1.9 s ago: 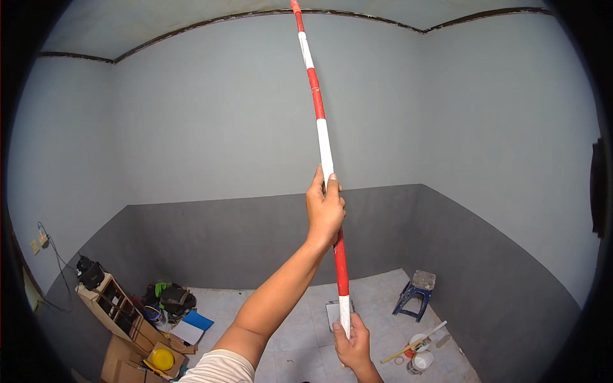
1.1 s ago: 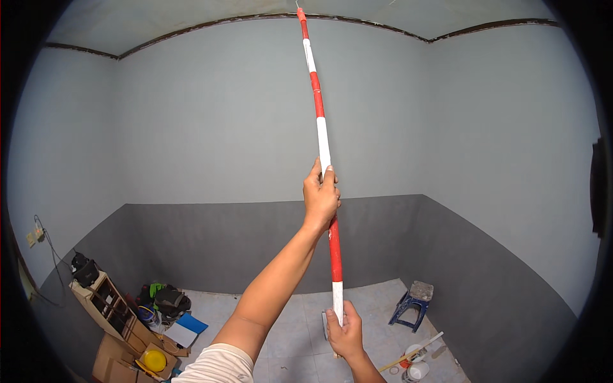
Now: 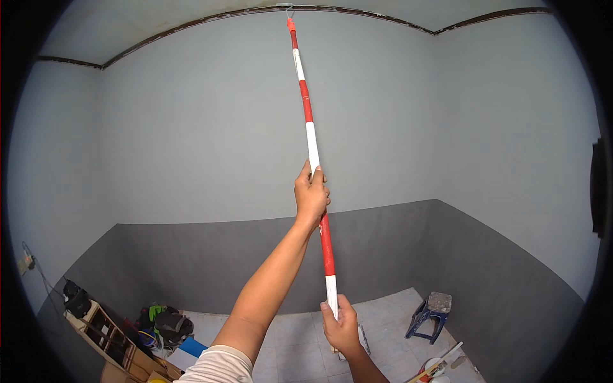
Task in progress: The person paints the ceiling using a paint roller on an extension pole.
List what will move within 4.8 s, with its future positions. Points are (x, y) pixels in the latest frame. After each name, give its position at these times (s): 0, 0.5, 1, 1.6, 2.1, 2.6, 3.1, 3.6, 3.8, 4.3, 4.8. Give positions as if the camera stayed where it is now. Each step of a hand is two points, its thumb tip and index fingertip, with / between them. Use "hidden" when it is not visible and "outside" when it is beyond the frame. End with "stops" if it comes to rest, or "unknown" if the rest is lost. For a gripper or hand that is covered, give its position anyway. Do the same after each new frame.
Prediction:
paint roller on red-and-white striped extension pole: (309, 123) (313, 123) (321, 128) (326, 123) (313, 123) (307, 125) (304, 123) (303, 125) (305, 125) (304, 128) (309, 127)
left hand: (321, 169)/(325, 168) (328, 183)/(330, 173) (354, 233)/(357, 217) (354, 226)/(344, 197) (332, 192)/(332, 183) (322, 181)/(327, 176) (318, 175)/(318, 166) (315, 174)/(316, 165) (316, 175)/(317, 167) (319, 193)/(317, 178) (337, 231)/(331, 204)
right hand: (323, 305)/(324, 308) (333, 344)/(334, 343) outside outside (335, 365)/(337, 363) (321, 335)/(323, 335) (316, 322)/(318, 323) (314, 313)/(316, 315) (315, 318)/(317, 320) (319, 352)/(322, 352) outside

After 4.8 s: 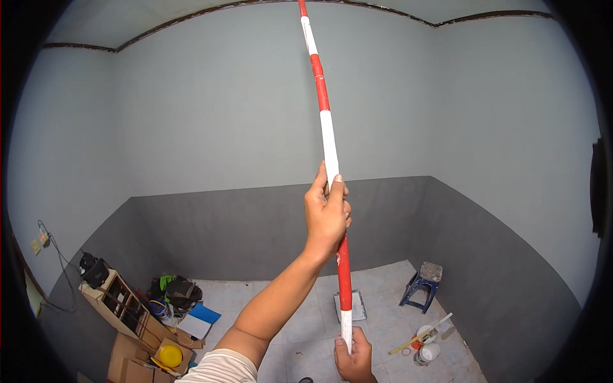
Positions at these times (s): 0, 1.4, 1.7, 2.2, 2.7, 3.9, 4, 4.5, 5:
left hand: (341, 180)/(338, 163) (331, 146)/(334, 144) (330, 141)/(333, 138) (329, 139)/(330, 137) (331, 147)/(330, 139) (348, 171)/(342, 156) (344, 164)/(343, 155) (333, 143)/(334, 140) (330, 156)/(332, 152)
right hand: (336, 341)/(339, 330) (332, 264)/(333, 268) (329, 253)/(329, 258) (326, 248)/(326, 252) (327, 265)/(328, 266) (346, 340)/(344, 343) (344, 328)/(343, 332) (335, 265)/(333, 268) (332, 272)/(329, 274)

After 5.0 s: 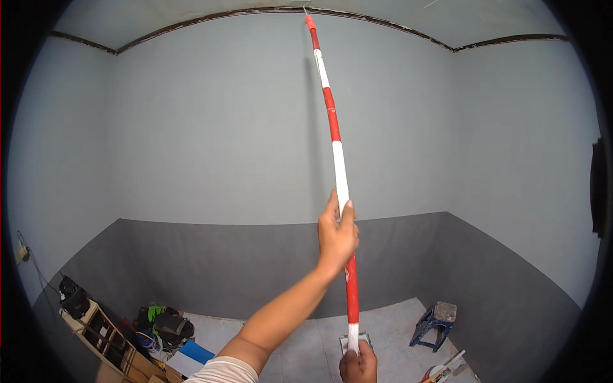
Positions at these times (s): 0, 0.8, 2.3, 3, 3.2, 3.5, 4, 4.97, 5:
paint roller on red-and-white striped extension pole: (336, 142) (324, 136) (374, 359) outside outside (424, 341) (462, 239) (448, 197) (448, 197)
left hand: (351, 204)/(353, 198) (338, 197)/(331, 182) (394, 372)/(392, 366) outside outside (437, 305)/(430, 276) (454, 152)/(451, 155) (452, 115)/(453, 120) (452, 115)/(453, 120)
right hand: (348, 348)/(345, 349) (333, 351)/(330, 351) outside outside outside outside (457, 352)/(449, 363) outside/(418, 376) outside/(418, 375)

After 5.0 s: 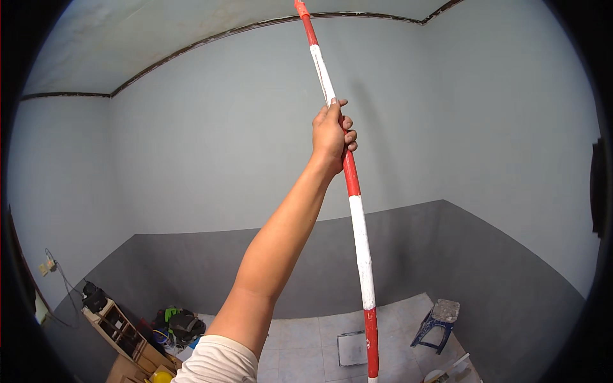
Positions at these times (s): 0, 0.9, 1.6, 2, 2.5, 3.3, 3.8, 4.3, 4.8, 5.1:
paint roller on red-and-white striped extension pole: (355, 196) (321, 149) (329, 160) (330, 153) (333, 149) (321, 139) (350, 187) (346, 200) (315, 163) (300, 144)
left hand: (336, 101)/(349, 105) (324, 145)/(326, 145) (339, 154)/(332, 148) (339, 148)/(337, 144) (344, 147)/(337, 140) (328, 138)/(323, 133) (353, 185)/(343, 166) (351, 198)/(339, 179) (321, 162)/(316, 150) (307, 142)/(307, 136)
right hand: outside (330, 336)/(338, 326) (349, 374)/(345, 369) (350, 366)/(348, 359) (356, 363)/(356, 356) (340, 333)/(343, 324) outside/(358, 382) outside (337, 363)/(336, 355) (320, 320)/(320, 320)

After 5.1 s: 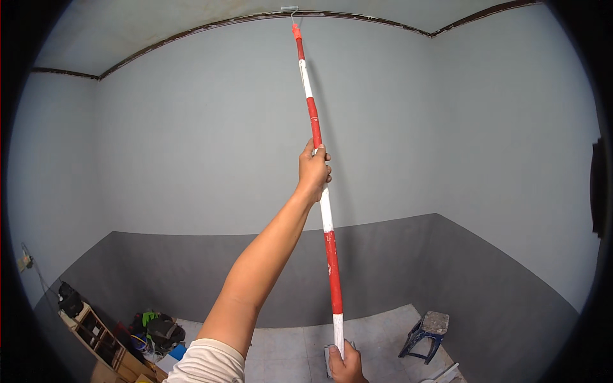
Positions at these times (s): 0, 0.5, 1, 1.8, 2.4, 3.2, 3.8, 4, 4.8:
paint roller on red-and-white striped extension pole: (318, 148) (335, 167) (337, 170) (324, 156) (325, 166) (343, 226) (390, 361) (385, 374) outside
left hand: (324, 147)/(323, 140) (342, 164)/(334, 152) (346, 169)/(336, 157) (330, 155)/(323, 146) (329, 164)/(325, 153) (350, 210)/(338, 197) (405, 382)/(393, 361) outside unknown
right hand: (331, 347)/(330, 347) (345, 382)/(349, 376) outside/(361, 376) (331, 356)/(334, 346) (342, 354)/(352, 351) (366, 367)/(376, 360) outside outside unknown

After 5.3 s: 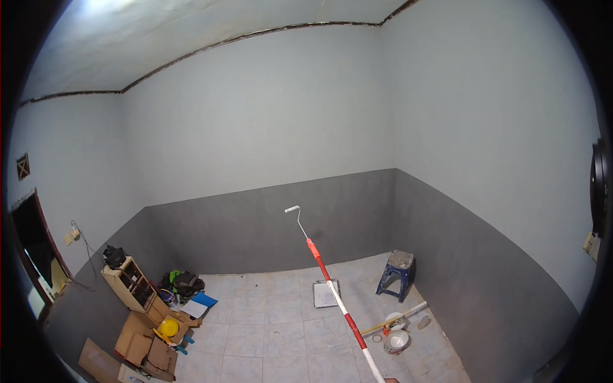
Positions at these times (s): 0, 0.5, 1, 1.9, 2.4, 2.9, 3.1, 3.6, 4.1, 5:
paint roller on red-and-white striped extension pole: (346, 314) (361, 324) (362, 328) (349, 335) (352, 335) (358, 337) (360, 334) (362, 342) (340, 331) (317, 325)
right hand: outside outside outside outside outside outside outside outside (354, 363)/(358, 370) (323, 359)/(324, 369)

